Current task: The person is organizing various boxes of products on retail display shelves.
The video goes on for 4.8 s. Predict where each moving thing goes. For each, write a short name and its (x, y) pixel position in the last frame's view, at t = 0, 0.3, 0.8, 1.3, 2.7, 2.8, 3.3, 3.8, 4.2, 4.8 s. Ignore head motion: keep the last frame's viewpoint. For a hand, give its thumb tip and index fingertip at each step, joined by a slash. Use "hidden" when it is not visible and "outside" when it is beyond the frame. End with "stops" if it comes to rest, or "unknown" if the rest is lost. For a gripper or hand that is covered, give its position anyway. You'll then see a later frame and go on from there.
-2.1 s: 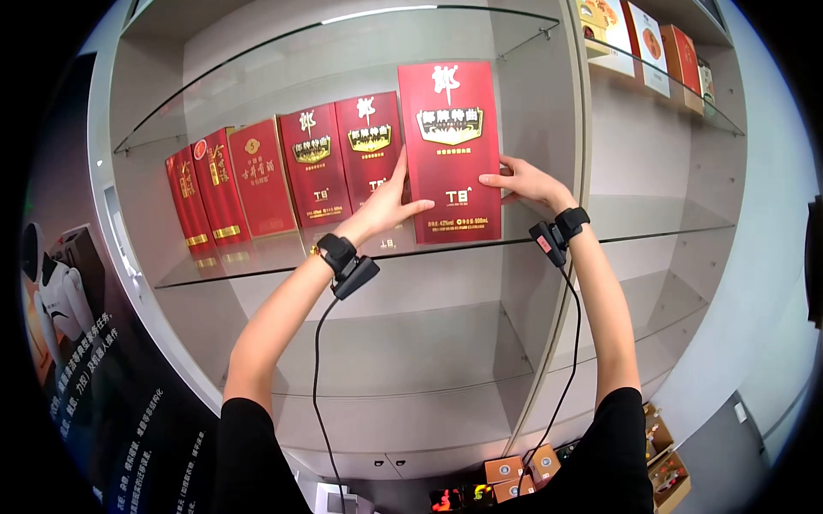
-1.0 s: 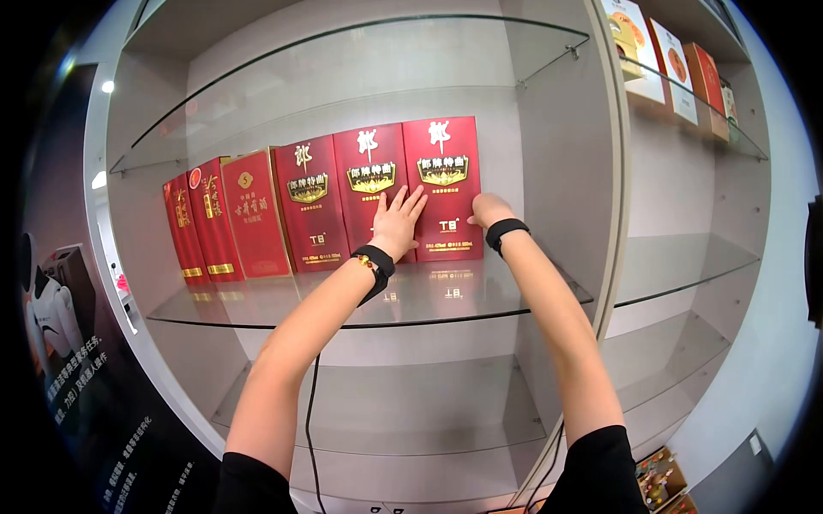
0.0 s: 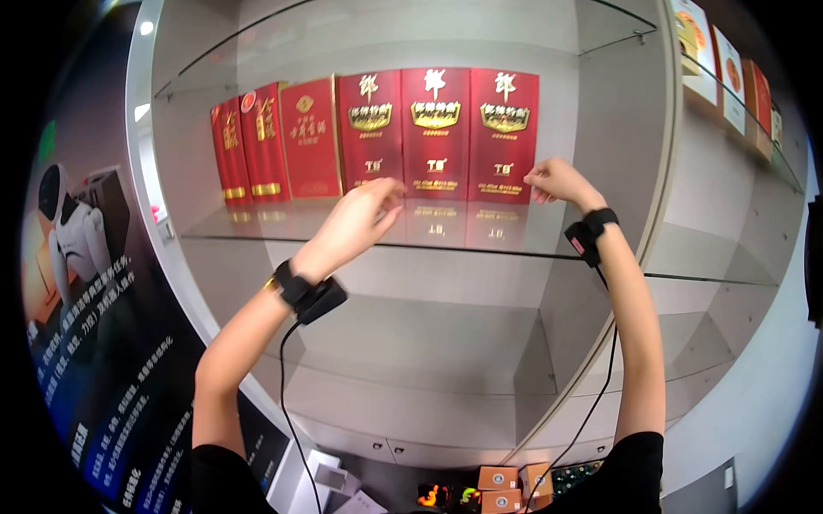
white liquor box with gold lettering: (356, 502) (356, 502) (356, 502) (356, 502) (345, 507) (341, 510) (302, 492) (273, 449) (298, 442) (293, 452)
left hand: (398, 205)/(403, 186) (291, 402)/(290, 398) (261, 463)/(259, 464) (268, 494)/(270, 493) outside outside (306, 496)/(314, 504) (260, 460)/(266, 467) (262, 450)/(269, 455) (223, 444)/(236, 440)
right hand: (526, 175)/(531, 184) (509, 333)/(502, 329) (406, 454)/(409, 444) (348, 486)/(352, 482) (352, 505)/(348, 502) (350, 505)/(347, 503) (348, 488)/(348, 484) (323, 494)/(307, 451) (324, 476)/(307, 436) (318, 471)/(287, 426)

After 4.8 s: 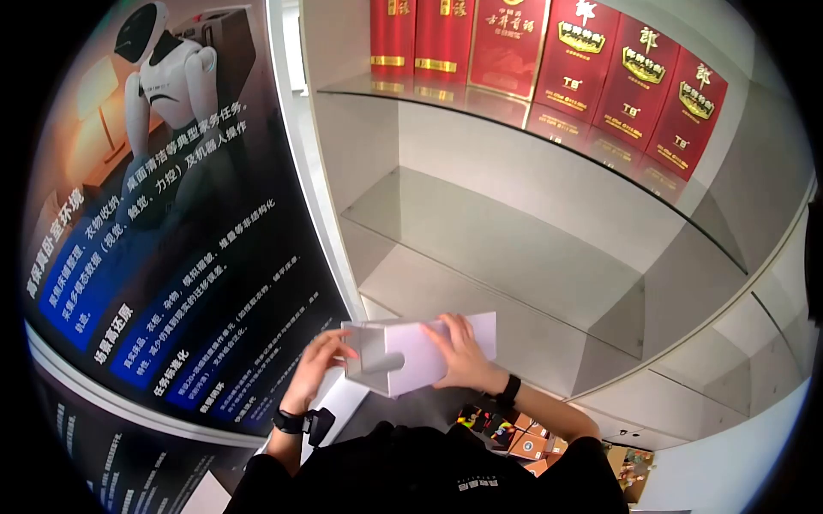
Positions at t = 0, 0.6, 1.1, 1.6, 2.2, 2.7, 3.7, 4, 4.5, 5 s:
white liquor box with gold lettering: (422, 353) (421, 320) (430, 325) (472, 326) (438, 242) (429, 201) (405, 159) (399, 149) (412, 147) (404, 148)
left hand: (334, 335)/(349, 331) (371, 384)/(348, 334) (396, 362)/(391, 344) (433, 364)/(418, 326) (402, 273)/(404, 248) (404, 220)/(403, 203) (378, 219)/(369, 195) (350, 248)/(346, 225) (324, 289)/(322, 274) (336, 296)/(342, 291)
right hand: (432, 377)/(424, 323) (450, 299)/(455, 272) (476, 320)/(471, 298) (494, 350)/(488, 316) (458, 277)/(478, 238) (441, 243)/(471, 194) (401, 196)/(426, 172) (395, 175)/(422, 157) (408, 178)/(423, 177) (413, 227)/(410, 224)

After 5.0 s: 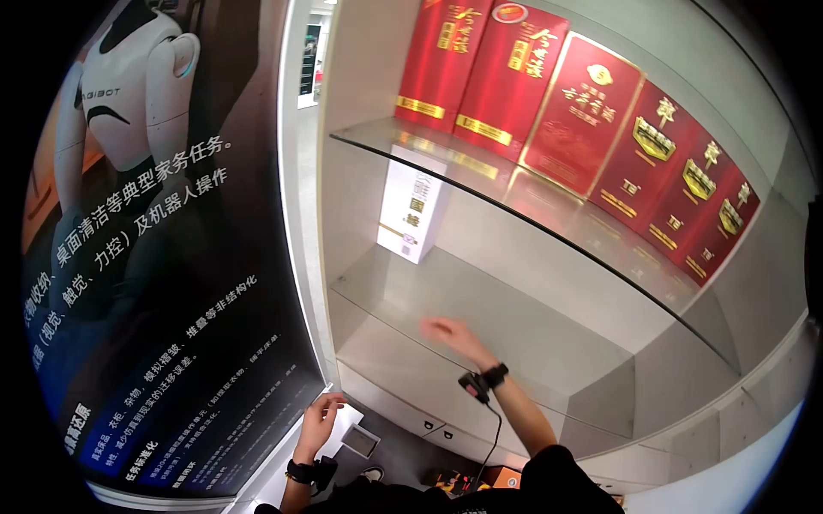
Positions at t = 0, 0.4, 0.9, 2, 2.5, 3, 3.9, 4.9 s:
white liquor box with gold lettering: (360, 441) (360, 441) (360, 441) (360, 439) (370, 445) (394, 437) (462, 433) (454, 431)
left hand: (336, 400)/(342, 394) (372, 410)/(377, 407) (409, 426)/(414, 421) (332, 494)/(335, 492) (338, 480)/(339, 474) (360, 481)/(330, 440) (425, 459)/(427, 409) (418, 440)/(410, 409)
right hand: (430, 326)/(423, 319) (518, 433)/(510, 426) (500, 441)/(495, 435) (366, 451)/(371, 459) (382, 465)/(388, 463) (428, 442)/(438, 450) (531, 452)/(512, 449) (470, 456)/(484, 402)

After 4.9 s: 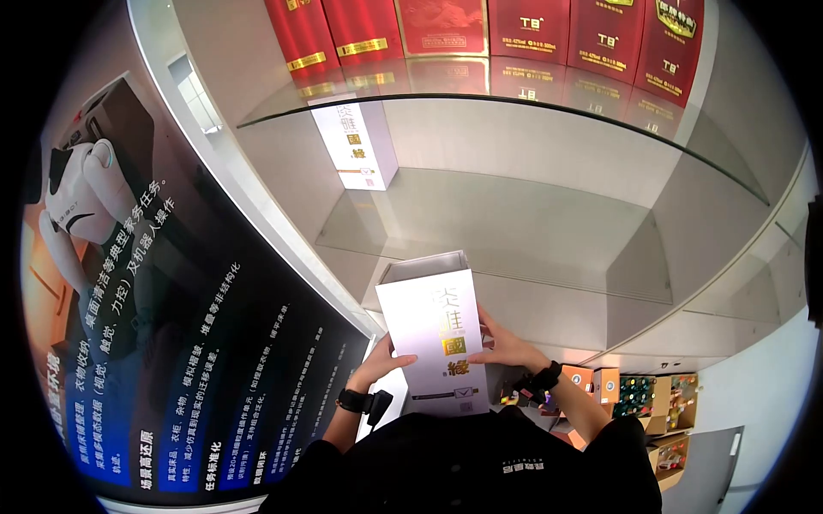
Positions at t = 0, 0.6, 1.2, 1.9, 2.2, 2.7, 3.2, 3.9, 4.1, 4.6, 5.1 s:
white liquor box with gold lettering: (435, 334) (405, 235) (420, 204) (410, 182) (404, 170) (402, 146) stops
left hand: (416, 355)/(409, 327) (394, 272)/(385, 248) (406, 274)/(397, 238) (406, 264)/(404, 234) (386, 277)/(382, 252) (341, 321)/(337, 302) (347, 338)/(346, 323) (300, 298)/(307, 292) (349, 250)/(362, 237) (564, 373)/(566, 369) (513, 404)/(519, 379)
right hand: (468, 359)/(474, 298) (447, 270)/(469, 194) (454, 241)/(478, 179) (434, 240)/(460, 200) (419, 218)/(445, 187) (414, 177)/(432, 158) (418, 181)/(429, 168) (532, 327)/(529, 321) (573, 376)/(572, 369) (560, 400)/(557, 399) (539, 414)/(536, 412)

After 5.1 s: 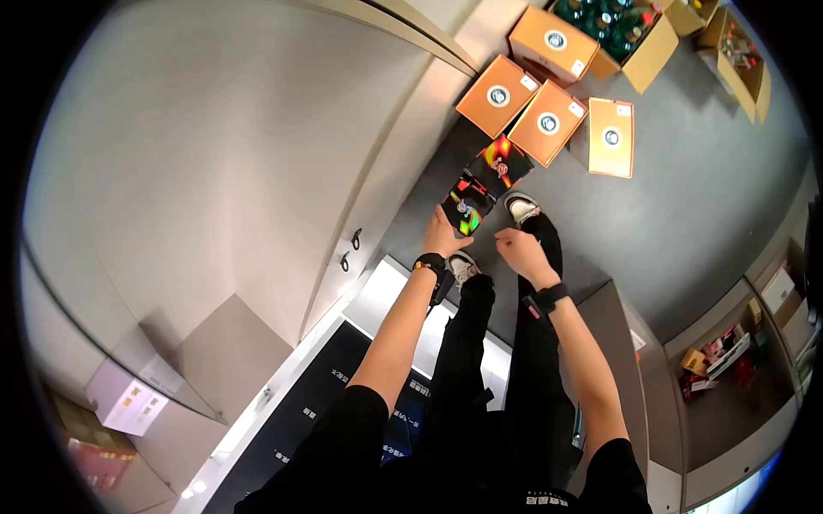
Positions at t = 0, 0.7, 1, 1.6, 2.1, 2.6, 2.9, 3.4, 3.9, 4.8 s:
black holographic liquor box: (467, 206) (475, 196) (445, 217) (355, 414) (275, 483) (246, 479) (219, 449) (227, 455) (156, 462) (118, 396)
left hand: (469, 239)/(436, 202) (483, 216)/(449, 178) (447, 245)/(401, 210) (319, 481)/(229, 433) outside/(204, 505) outside/(194, 507) outside/(196, 487) (246, 509)/(200, 465) (195, 491)/(173, 472) (221, 482)/(202, 462)
right hand: (501, 239)/(499, 235) (529, 225)/(525, 220) (527, 246)/(523, 241) (391, 510)/(362, 437) outside outside/(196, 472) outside/(161, 457) (204, 500)/(178, 439) (175, 512)/(112, 473) (126, 412)/(80, 387)

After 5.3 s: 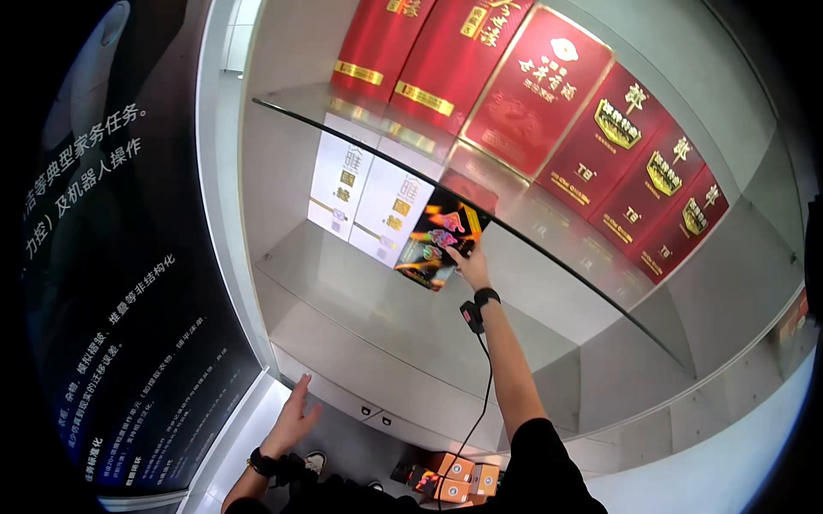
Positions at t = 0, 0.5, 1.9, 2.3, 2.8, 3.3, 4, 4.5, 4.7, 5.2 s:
black holographic liquor box: (420, 478) (420, 478) (420, 478) (420, 478) (424, 481) (423, 487) (477, 484) (471, 451) (455, 456) (452, 446)
left hand: (319, 406)/(306, 372) (350, 432)/(348, 404) (429, 488)/(433, 481) (416, 487)/(432, 467) (413, 487)/(433, 467) (412, 489)/(433, 466) (449, 495)/(495, 460) (446, 475)/(494, 426) (430, 481)/(479, 431) (407, 448)/(418, 414)
right hand: (447, 246)/(468, 230) (446, 304)/(461, 283) outside/(456, 513) outside outside outside outside/(485, 501) (463, 490)/(507, 437) (455, 483)/(493, 434) (465, 466)/(496, 422)

